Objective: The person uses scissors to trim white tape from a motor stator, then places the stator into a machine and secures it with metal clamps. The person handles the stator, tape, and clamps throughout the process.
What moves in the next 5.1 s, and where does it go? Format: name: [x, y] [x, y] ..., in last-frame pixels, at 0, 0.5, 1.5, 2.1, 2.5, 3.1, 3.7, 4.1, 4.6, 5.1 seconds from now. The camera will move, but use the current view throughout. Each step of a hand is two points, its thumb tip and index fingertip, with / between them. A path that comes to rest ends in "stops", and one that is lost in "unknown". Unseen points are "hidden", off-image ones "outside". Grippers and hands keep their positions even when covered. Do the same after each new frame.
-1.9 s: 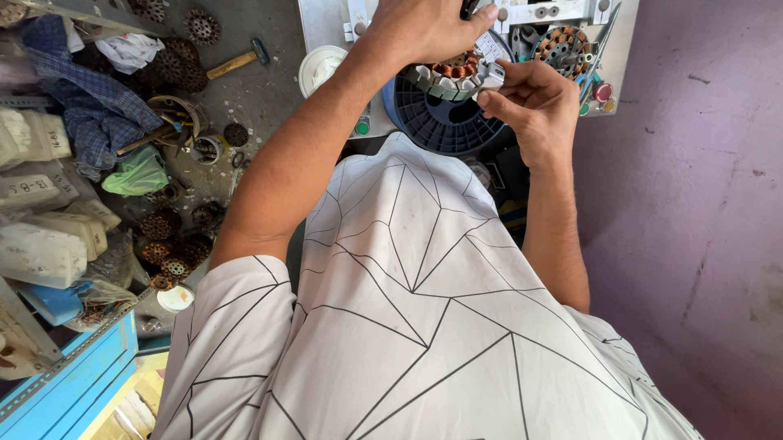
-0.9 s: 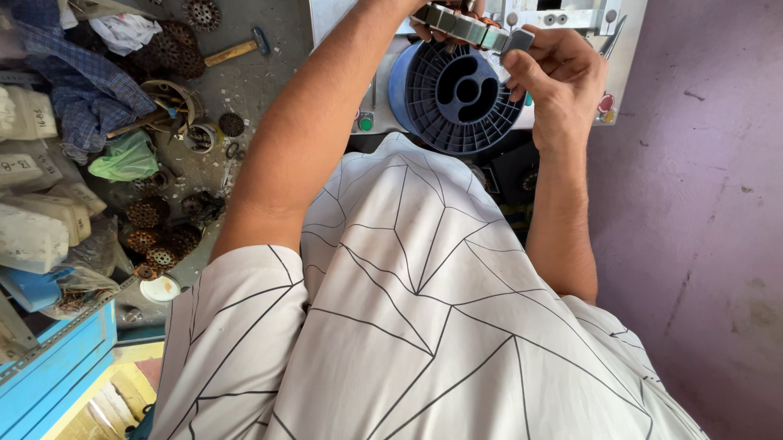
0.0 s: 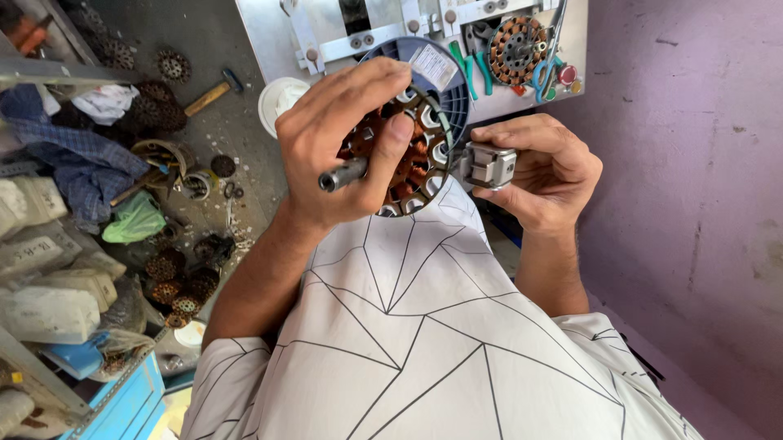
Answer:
copper-wound stator with white insulation and shaft: [394, 153] [408, 139] [402, 148] [398, 148] [404, 146] [406, 144] [408, 138] [401, 126] [393, 129] [395, 135]
small steel clamp block: [487, 165] [550, 116] outside outside outside stops
left hand: [404, 113]/[404, 73] [415, 103]/[415, 82] [406, 128]/[400, 119] [408, 130]/[403, 122] [412, 128]/[405, 118] [416, 120]/[410, 111] [428, 124]/[416, 110] [414, 111]/[407, 96] [401, 109]/[396, 95] [401, 106]/[399, 96]
right hand: [481, 181]/[505, 134] [536, 145]/[571, 89] outside outside unknown

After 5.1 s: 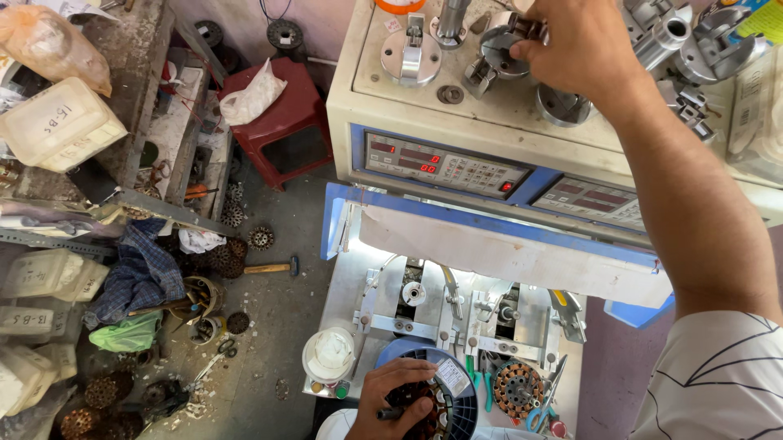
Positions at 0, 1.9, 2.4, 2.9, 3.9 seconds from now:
copper-wound stator with white insulation and shaft: [416, 411] [401, 412] [402, 401] [404, 405] [384, 399]
small flat steel clamp piece: [689, 101] hidden hidden hidden [625, 30]
round steel fixture with slotted top: [509, 46] hidden hidden outside [575, 11]
left hand: [429, 397]/[430, 377] [417, 401]/[424, 381] [414, 397]/[420, 379] [417, 398]/[424, 381] [397, 377]/[405, 361]

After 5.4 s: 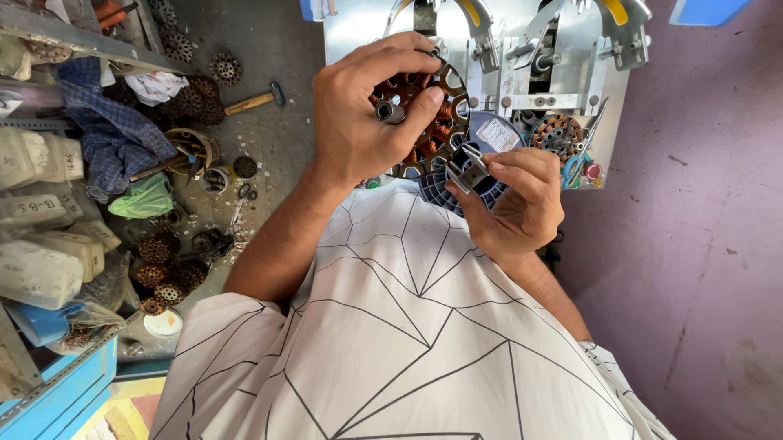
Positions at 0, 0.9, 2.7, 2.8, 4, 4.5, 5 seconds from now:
copper-wound stator with white insulation and shaft: [418, 120] [416, 118] [376, 146] [382, 147] [421, 162] [415, 172] [424, 175]
left hand: [434, 92]/[430, 65] [431, 91]/[428, 64] [391, 124]/[393, 108] [397, 125]/[397, 111] [437, 142]/[437, 130] [429, 149]/[427, 138] [440, 152]/[438, 141]
right hand: [447, 182]/[494, 167] [457, 173]/[503, 143] unknown

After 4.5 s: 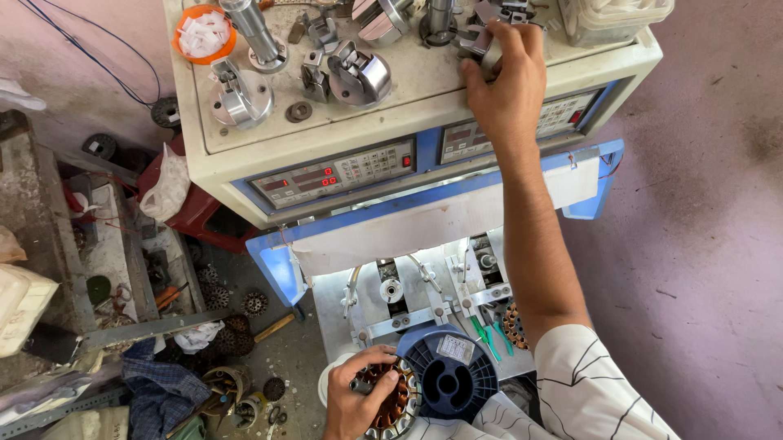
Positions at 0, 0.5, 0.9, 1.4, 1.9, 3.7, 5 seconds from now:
copper-wound stator with white insulation and shaft: [387, 396] [394, 398] [393, 396] [395, 395] [389, 394] [360, 384] [350, 370]
small forked steel clamp block: [480, 46] [498, 55] [505, 59] [459, 63] [431, 55] [431, 55] hidden
left hand: [392, 373]/[391, 360] [401, 375]/[400, 361] [398, 374]/[398, 359] [401, 374]/[401, 359] [394, 373]/[393, 358] [363, 362]/[362, 348] [350, 351]/[344, 345]
right hand: [465, 63]/[491, 23] [486, 67]/[517, 38] [491, 77]/[518, 46] [438, 81]/[477, 63] [504, 53]/[526, 25] outside [398, 389]/[418, 381]

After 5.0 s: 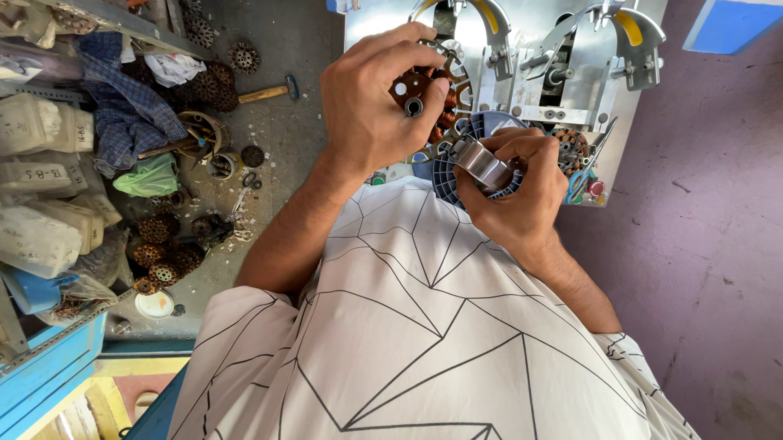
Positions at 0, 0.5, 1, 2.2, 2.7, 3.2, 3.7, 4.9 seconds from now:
copper-wound stator with white insulation and shaft: [428, 104] [444, 98] [470, 67] [532, 131] [515, 181] [528, 170] [496, 182] [540, 161]
round polished steel fixture: [482, 165] [483, 161] [482, 119] [555, 184] [611, 244] [597, 220] [588, 165] [462, 203]
blue plastic spool: [480, 161] [480, 161] [480, 161] [480, 161] [480, 161] [480, 161] [495, 182] [522, 158]
left hand: [440, 77]/[438, 62] [451, 84]/[453, 73] [508, 21]/[500, 26] [549, 96]/[544, 84] [542, 165]/[539, 144] [551, 166]/[539, 136] [471, 164]/[463, 160] [381, 169]/[376, 112]
right hand: [461, 164]/[509, 149] [462, 156]/[510, 148] [476, 109]/[517, 93] [550, 177]/[586, 165] [601, 240]/[628, 224] [578, 218]/[600, 196] [571, 164]/[591, 144] [459, 217]/[482, 200]

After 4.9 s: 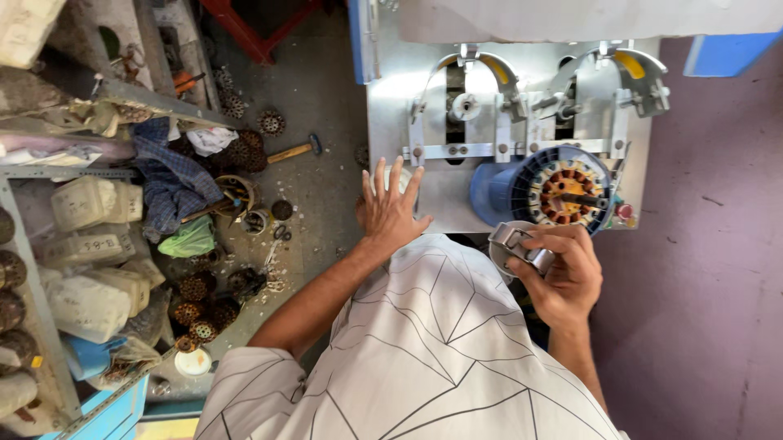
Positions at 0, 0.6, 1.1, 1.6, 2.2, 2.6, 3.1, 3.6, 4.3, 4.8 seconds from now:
round polished steel fixture: [519, 249] [442, 181] [431, 181] [438, 180] [447, 179] [470, 176] [500, 172] [530, 168] stops
blue plastic spool: [553, 193] [553, 193] [553, 193] [553, 193] [553, 193] [553, 193] [554, 197] [543, 200] [543, 206] [542, 210]
round white plastic tub: [390, 186] [111, 94] [9, 82] hidden hidden hidden hidden hidden hidden hidden
left hand: [425, 219]/[418, 171] [131, 108]/[56, 80] [33, 68]/outside [90, 61]/[34, 76] [434, 191]/[437, 171] [509, 169]/[510, 170] [525, 177]/[513, 178] [511, 187]/[493, 179] [511, 187]/[508, 190] [511, 191]/[507, 202]
right hand: [514, 260]/[535, 244] [447, 182]/[462, 174] [444, 196]/[457, 193] [444, 205]/[460, 203] [435, 208]/[462, 179] [543, 251]/[547, 248] [555, 221]/[562, 212] [546, 222]/[559, 213] [568, 209]/[579, 203] [556, 221]/[569, 205]

